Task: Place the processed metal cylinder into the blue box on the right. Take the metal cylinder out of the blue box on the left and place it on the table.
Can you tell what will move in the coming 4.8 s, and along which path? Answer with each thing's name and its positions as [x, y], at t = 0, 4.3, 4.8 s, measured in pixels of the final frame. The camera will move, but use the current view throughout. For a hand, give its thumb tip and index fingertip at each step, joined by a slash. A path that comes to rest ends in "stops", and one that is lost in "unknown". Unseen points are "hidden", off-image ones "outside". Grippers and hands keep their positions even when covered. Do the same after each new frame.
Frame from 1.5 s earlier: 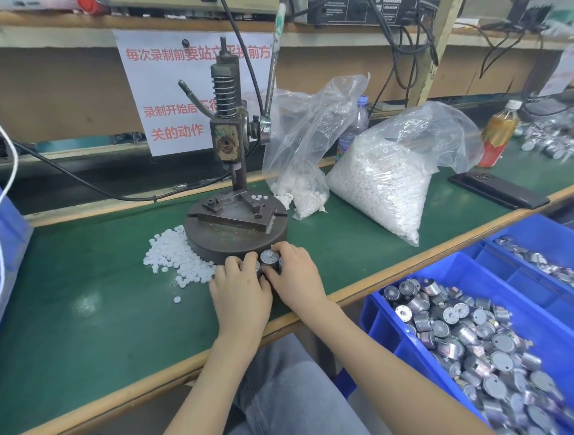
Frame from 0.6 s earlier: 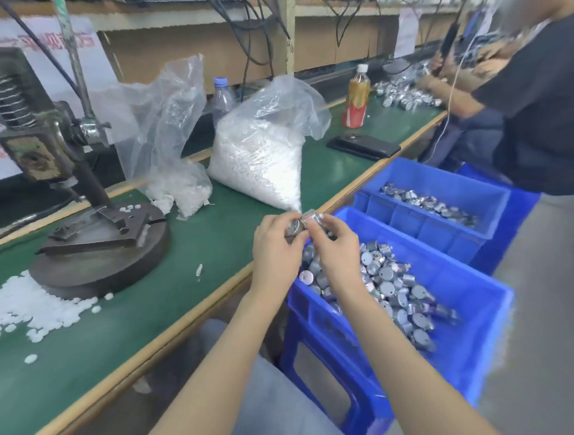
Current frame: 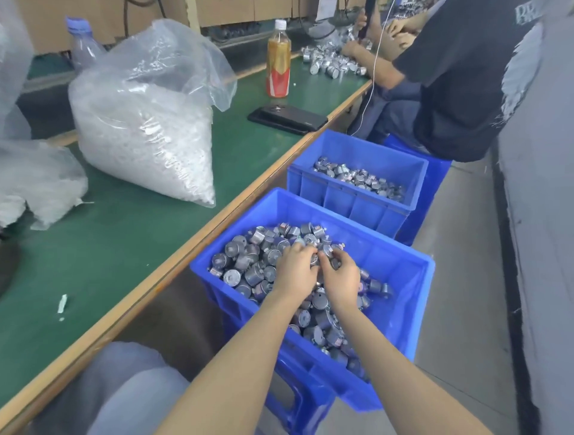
right hand: [323, 250]/[330, 249] outside outside

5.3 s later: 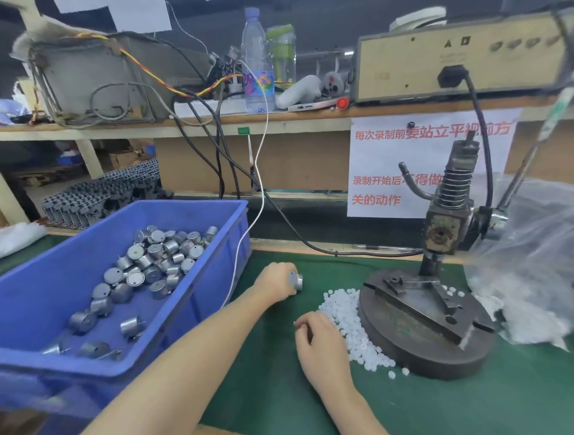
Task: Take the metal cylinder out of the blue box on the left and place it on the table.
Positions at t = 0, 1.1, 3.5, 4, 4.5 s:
left hand: [296, 289]/[295, 274] [176, 254]/[177, 237] unknown
right hand: [302, 321]/[294, 321] [295, 331]/[288, 334] [303, 328]/[293, 329] stops

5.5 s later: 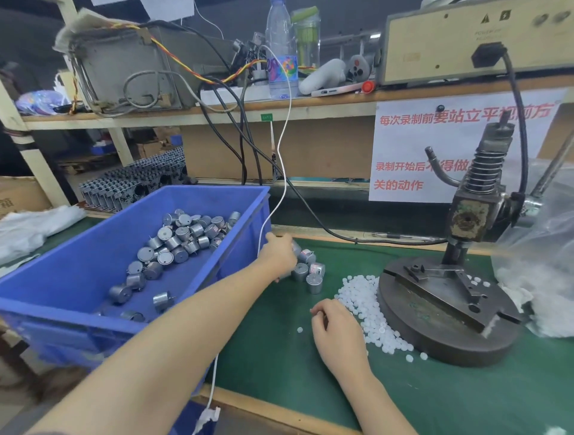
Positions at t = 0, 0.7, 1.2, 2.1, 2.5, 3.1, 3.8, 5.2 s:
handful of metal cylinders: [291, 250] [276, 281] [265, 276] stops
handful of metal cylinders: hidden hidden hidden [169, 306] [177, 299] [187, 295] [262, 210] [290, 293]
left hand: [285, 257]/[286, 248] [290, 253]/[284, 240] [170, 265]/[165, 252] [190, 311]/[199, 303] [176, 322]/[188, 311] [183, 309]/[192, 299] [281, 219]/[278, 199] unknown

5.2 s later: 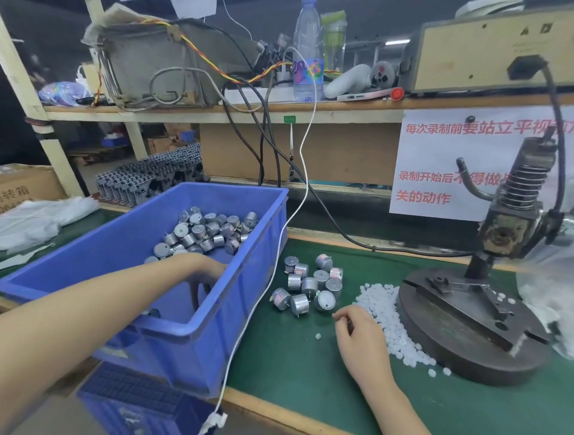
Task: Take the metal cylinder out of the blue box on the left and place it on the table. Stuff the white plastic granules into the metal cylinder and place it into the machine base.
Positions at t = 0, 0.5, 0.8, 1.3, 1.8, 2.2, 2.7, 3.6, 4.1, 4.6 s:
handful of metal cylinders: hidden hidden hidden [230, 233] [341, 289] [333, 284] [337, 283] [326, 291] stops
silver metal cylinder: hidden hidden hidden hidden hidden hidden hidden [386, 342] [411, 340] [399, 358]
right hand: [342, 316]/[333, 317] [344, 318]/[334, 317] [344, 318]/[334, 318] [342, 316]/[334, 316] [364, 324]/[351, 319] [402, 342]/[388, 337] [408, 346]/[393, 342] [390, 352]/[380, 323] [404, 331]/[402, 323] [399, 345]/[395, 315]

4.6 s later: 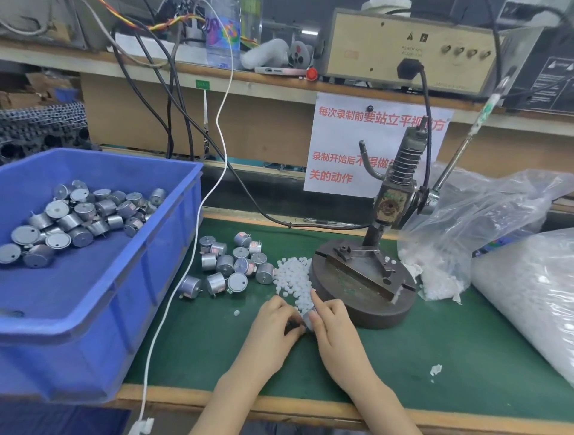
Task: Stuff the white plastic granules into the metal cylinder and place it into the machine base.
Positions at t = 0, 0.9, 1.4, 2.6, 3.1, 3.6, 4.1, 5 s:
silver metal cylinder: [311, 319] [306, 314] [297, 311] [302, 314] [294, 314] [304, 315] [289, 315] [368, 255]
left hand: [306, 320]/[302, 319] [307, 327]/[305, 306] [278, 321]/[300, 301] [267, 320]/[293, 306] [267, 320]/[293, 306] [316, 328]/[322, 299] [299, 317]/[306, 309] [297, 312]/[302, 301]
right hand: [311, 308]/[308, 282] [301, 309]/[302, 281] [293, 312]/[295, 283] [301, 310]/[300, 282] [290, 315]/[291, 285] [306, 302]/[303, 277] [299, 330]/[290, 304] [357, 254]/[378, 249]

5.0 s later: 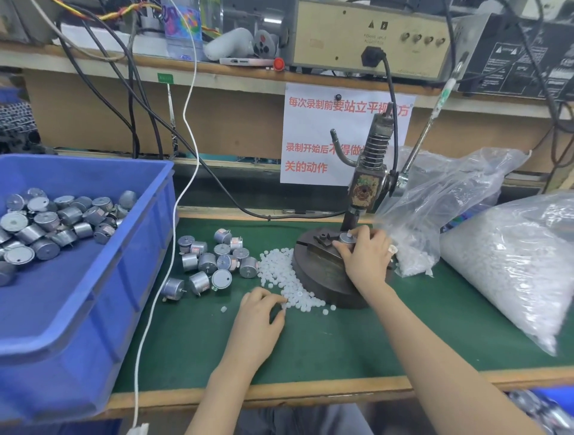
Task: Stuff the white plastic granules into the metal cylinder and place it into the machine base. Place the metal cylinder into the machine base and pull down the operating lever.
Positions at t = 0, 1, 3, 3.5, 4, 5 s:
silver metal cylinder: [347, 239] [368, 320] stops
silver metal cylinder: [222, 280] [222, 280] [222, 280] [218, 282] [278, 270] [294, 313]
metal press lever: [435, 112] [459, 150] [431, 116] stops
left hand: [284, 301]/[287, 290] [292, 308]/[291, 306] [267, 303]/[273, 295] unknown
right hand: [337, 240]/[355, 233] [401, 173]/[414, 174] [240, 285]/[234, 260] [226, 283]/[217, 268] [268, 266]/[265, 243] [291, 308]/[282, 278]

